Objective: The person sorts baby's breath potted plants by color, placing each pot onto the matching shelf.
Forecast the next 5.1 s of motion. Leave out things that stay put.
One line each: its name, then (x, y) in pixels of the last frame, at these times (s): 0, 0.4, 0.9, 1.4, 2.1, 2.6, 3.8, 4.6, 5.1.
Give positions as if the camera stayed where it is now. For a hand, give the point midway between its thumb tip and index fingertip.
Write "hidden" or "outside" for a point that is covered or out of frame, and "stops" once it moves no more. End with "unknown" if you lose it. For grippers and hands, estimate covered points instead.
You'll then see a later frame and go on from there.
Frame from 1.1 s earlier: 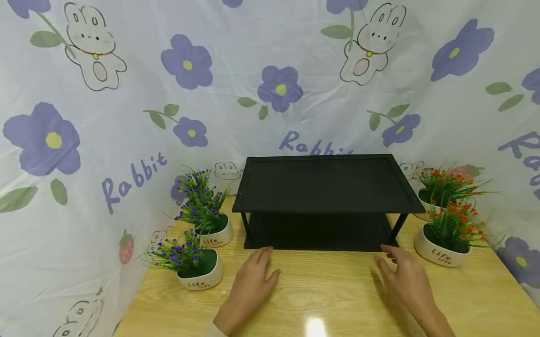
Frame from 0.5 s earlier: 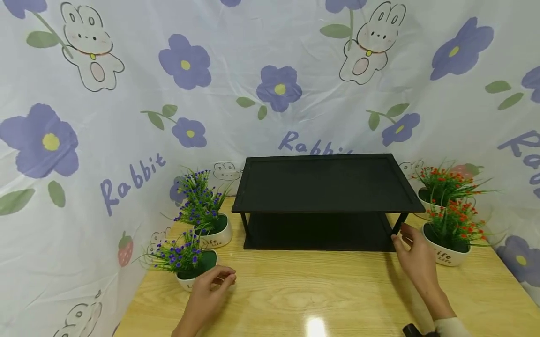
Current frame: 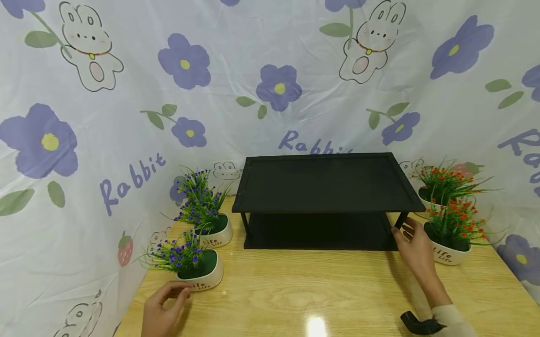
purple flower plant in white pot: (195, 264) (195, 264) (196, 262) (197, 262) (220, 256) (249, 253) (323, 247) (348, 240) (355, 235)
left hand: (185, 283) (173, 269) (191, 265) (191, 264) (216, 258) (243, 253) (314, 248) (337, 243) (342, 235)

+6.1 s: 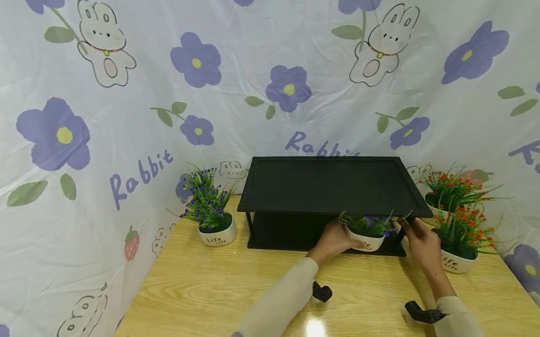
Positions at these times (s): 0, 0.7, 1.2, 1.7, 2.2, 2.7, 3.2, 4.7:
left hand: (351, 225) (351, 211) (352, 211) (353, 212) (355, 212) (344, 211) (327, 207) (257, 227)

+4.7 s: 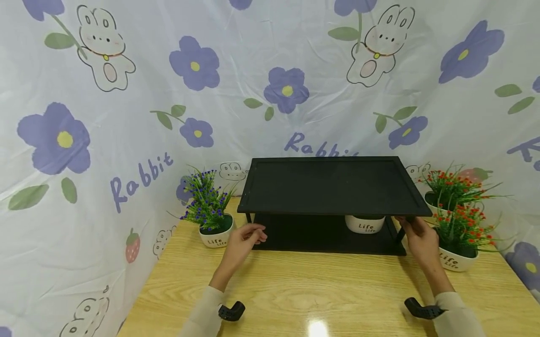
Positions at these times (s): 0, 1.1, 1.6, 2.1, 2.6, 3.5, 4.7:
purple flower plant in white pot: (214, 223) (214, 223) (214, 223) (215, 223) (214, 225) (215, 226) (213, 234)
left hand: (257, 228) (201, 234) (195, 228) (203, 228) (206, 228) (210, 230) (210, 239)

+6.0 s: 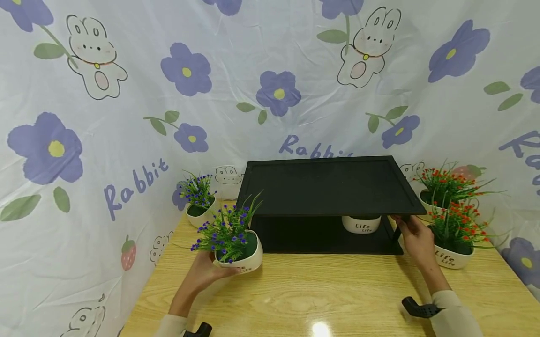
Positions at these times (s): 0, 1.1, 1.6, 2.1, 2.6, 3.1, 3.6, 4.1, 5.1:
purple flower plant in white pot: (235, 244) (281, 242) (310, 251) (321, 253) (321, 249) (321, 241) (317, 234) (314, 228) (324, 223)
left hand: (228, 248) (272, 243) (300, 253) (310, 257) (311, 252) (309, 242) (304, 229) (300, 218) (309, 211)

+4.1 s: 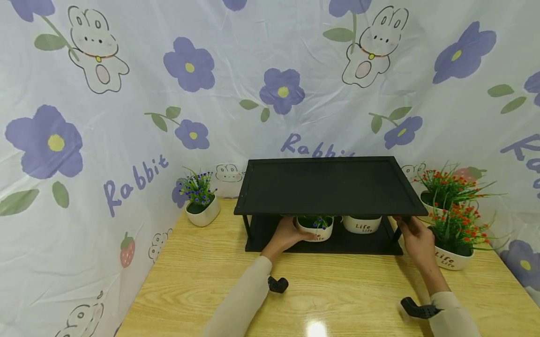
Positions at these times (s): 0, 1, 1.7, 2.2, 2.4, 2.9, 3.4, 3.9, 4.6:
purple flower plant in white pot: (315, 227) (324, 222) stops
left hand: (301, 218) (310, 210) (310, 211) (311, 212) (312, 212) (301, 210) unknown

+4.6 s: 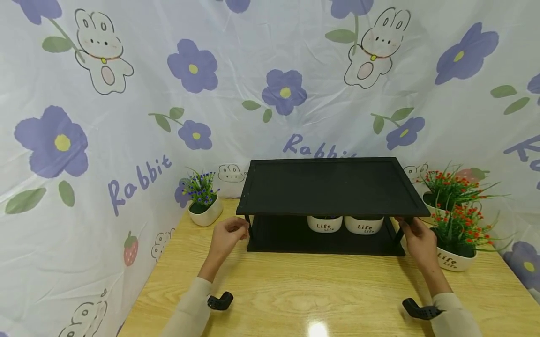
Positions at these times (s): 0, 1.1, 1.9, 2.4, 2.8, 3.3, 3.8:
left hand: (242, 224) (196, 209) (191, 207) (194, 208) (199, 210) stops

